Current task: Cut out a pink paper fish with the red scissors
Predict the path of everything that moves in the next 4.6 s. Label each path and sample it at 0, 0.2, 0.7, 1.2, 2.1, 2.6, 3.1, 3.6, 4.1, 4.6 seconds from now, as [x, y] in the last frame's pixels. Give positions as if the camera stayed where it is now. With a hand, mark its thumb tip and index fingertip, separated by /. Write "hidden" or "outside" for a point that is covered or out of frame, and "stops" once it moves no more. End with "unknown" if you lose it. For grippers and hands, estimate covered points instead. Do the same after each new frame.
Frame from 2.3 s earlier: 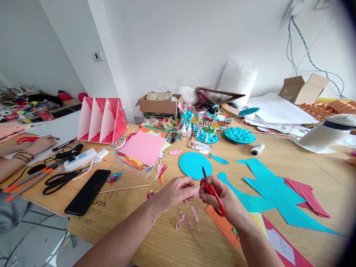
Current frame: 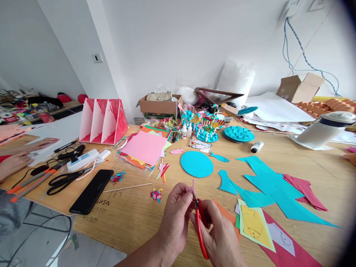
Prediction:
red-handled scissors: [199, 221] [200, 222] [202, 226] [201, 229] [202, 233] [204, 236] [204, 236] [203, 235] [203, 233] [202, 236]
small pink paper piece: [193, 190] [193, 190] [194, 193] [192, 197] [193, 202] [195, 204] [194, 204] [191, 203] [189, 201] [189, 203]
left hand: [192, 192]/[192, 198] [194, 192]/[192, 199] [194, 193]/[190, 198] [190, 193]/[187, 198] [192, 200]/[190, 203] [195, 203]/[193, 207] [196, 204]/[193, 208] [191, 202]/[190, 205] stops
right hand: [192, 212]/[197, 218] [192, 212]/[198, 219] [195, 215]/[200, 224] [192, 219]/[201, 229] [192, 221]/[202, 232] [194, 223]/[205, 235] [195, 224]/[205, 236] [195, 225]/[205, 237] stops

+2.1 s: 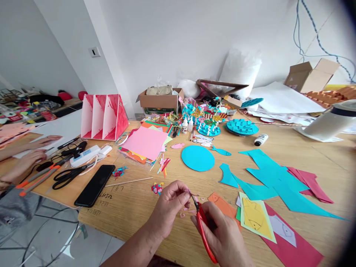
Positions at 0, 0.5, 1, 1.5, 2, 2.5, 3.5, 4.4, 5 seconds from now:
red-handled scissors: [202, 225] [204, 228] [204, 228] [203, 227] [203, 225] [202, 228] [203, 230] [201, 203] [205, 203]
small pink paper piece: [192, 195] [194, 197] [194, 197] [191, 196] [189, 194] [188, 196] [187, 199] [190, 206] [192, 202]
left hand: [192, 193]/[190, 196] [195, 196]/[193, 200] [195, 197]/[193, 201] [191, 195]/[190, 198] [189, 193]/[188, 198] [190, 196]/[188, 200] [189, 198]/[186, 203] [191, 204]/[188, 210] [196, 200]/[190, 204]
right hand: [192, 214]/[202, 224] [194, 215]/[205, 226] [195, 217]/[205, 227] [196, 218]/[205, 228] [195, 218]/[205, 229] [195, 219]/[203, 229] [195, 223]/[206, 232] [188, 202]/[197, 203] [191, 201]/[200, 203]

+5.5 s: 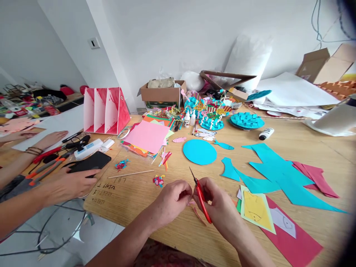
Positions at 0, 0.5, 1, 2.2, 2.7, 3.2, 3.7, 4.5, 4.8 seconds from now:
red-handled scissors: [200, 196] [206, 191] [202, 215] [201, 216] [203, 219] [201, 195] [199, 197] [204, 195] [206, 211]
small pink paper piece: [192, 196] [192, 190] [190, 188] [188, 191] [185, 191] [188, 193] [189, 196] [192, 194] [187, 191]
left hand: [189, 196]/[190, 200] [195, 188]/[190, 193] [191, 185]/[190, 189] [192, 190]/[191, 193] [190, 190]/[186, 193] [192, 192]/[187, 195] [191, 195]/[190, 198] [195, 194]/[189, 196] [190, 188]/[187, 192]
right hand: [194, 195]/[198, 196] [193, 189]/[200, 190] [195, 206]/[203, 216] [194, 209]/[200, 216] [192, 214]/[204, 221] [186, 194]/[195, 191] [192, 196]/[196, 197] [189, 194]/[198, 192] [196, 201]/[205, 210]

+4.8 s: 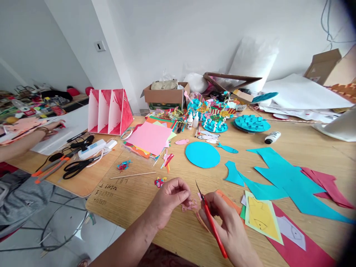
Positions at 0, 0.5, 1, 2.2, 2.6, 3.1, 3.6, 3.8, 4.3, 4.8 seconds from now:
red-handled scissors: [209, 217] [208, 224] [208, 223] [208, 224] [208, 224] [209, 226] [208, 227] [210, 229] [204, 204] [203, 197]
small pink paper piece: [190, 195] [191, 196] [190, 198] [191, 199] [190, 199] [190, 199] [188, 199] [187, 198] [190, 203] [191, 199]
left hand: [192, 192]/[189, 196] [194, 195]/[192, 198] [197, 198]/[193, 199] [195, 198]/[193, 201] [194, 197]/[191, 201] [193, 197]/[189, 200] [189, 199]/[185, 201] [187, 198]/[183, 200] [191, 204]/[188, 205] [194, 197]/[188, 200]
right hand: [199, 206]/[207, 216] [202, 215]/[208, 223] [201, 216]/[208, 224] [202, 217]/[208, 225] [203, 219]/[209, 227] [206, 219]/[211, 229] [202, 221]/[212, 231] [200, 220]/[214, 229] [189, 203]/[197, 202] [188, 197]/[197, 196]

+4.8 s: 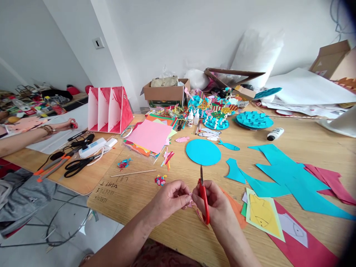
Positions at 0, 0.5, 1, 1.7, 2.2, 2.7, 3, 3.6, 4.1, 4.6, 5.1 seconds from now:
red-handled scissors: [204, 195] [205, 196] [207, 197] [209, 198] [201, 198] [204, 195] [200, 196] [206, 195] [206, 197] [205, 201] [205, 217]
left hand: [195, 195]/[189, 198] [196, 193]/[189, 197] [195, 196]/[189, 199] [190, 196]/[187, 199] [190, 201]/[190, 202] [192, 193]/[189, 194] [189, 195]/[189, 197] [191, 195]/[190, 195] [192, 197]/[191, 197] [194, 193]/[190, 196] [192, 188]/[189, 192]
right hand: [188, 195]/[198, 194] [190, 198]/[199, 194] [191, 197]/[200, 194] [194, 197]/[201, 196] [190, 199]/[198, 199] [190, 195]/[199, 194] [193, 196]/[197, 195] [192, 195]/[200, 194] [193, 195]/[201, 194] [193, 196]/[199, 200] [199, 210]/[204, 215]

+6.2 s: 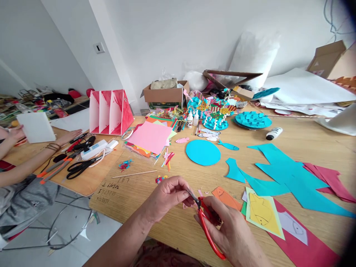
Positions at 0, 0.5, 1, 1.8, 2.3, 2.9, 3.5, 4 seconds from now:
red-handled scissors: [205, 219] [205, 219] [208, 217] [210, 216] [208, 220] [249, 192] [231, 180] [225, 182]
small pink paper piece: [189, 194] [189, 195] [179, 188] [160, 180] hidden hidden hidden hidden
pink paper scraps: [189, 204] [189, 204] [189, 204] [189, 204] [189, 204] [197, 202] [205, 205] [207, 203]
left hand: [192, 192]/[192, 195] [192, 195]/[192, 197] [181, 187]/[179, 190] [157, 179]/[159, 184] [180, 192]/[197, 196] [194, 200]/[199, 198] [207, 212]/[210, 197] [203, 212]/[210, 200]
right hand: [199, 211]/[202, 218] [201, 212]/[204, 218] [202, 209]/[207, 216] [206, 209]/[210, 217] [206, 212]/[208, 216] [237, 181]/[239, 192] [224, 175]/[227, 179] [218, 176]/[222, 180]

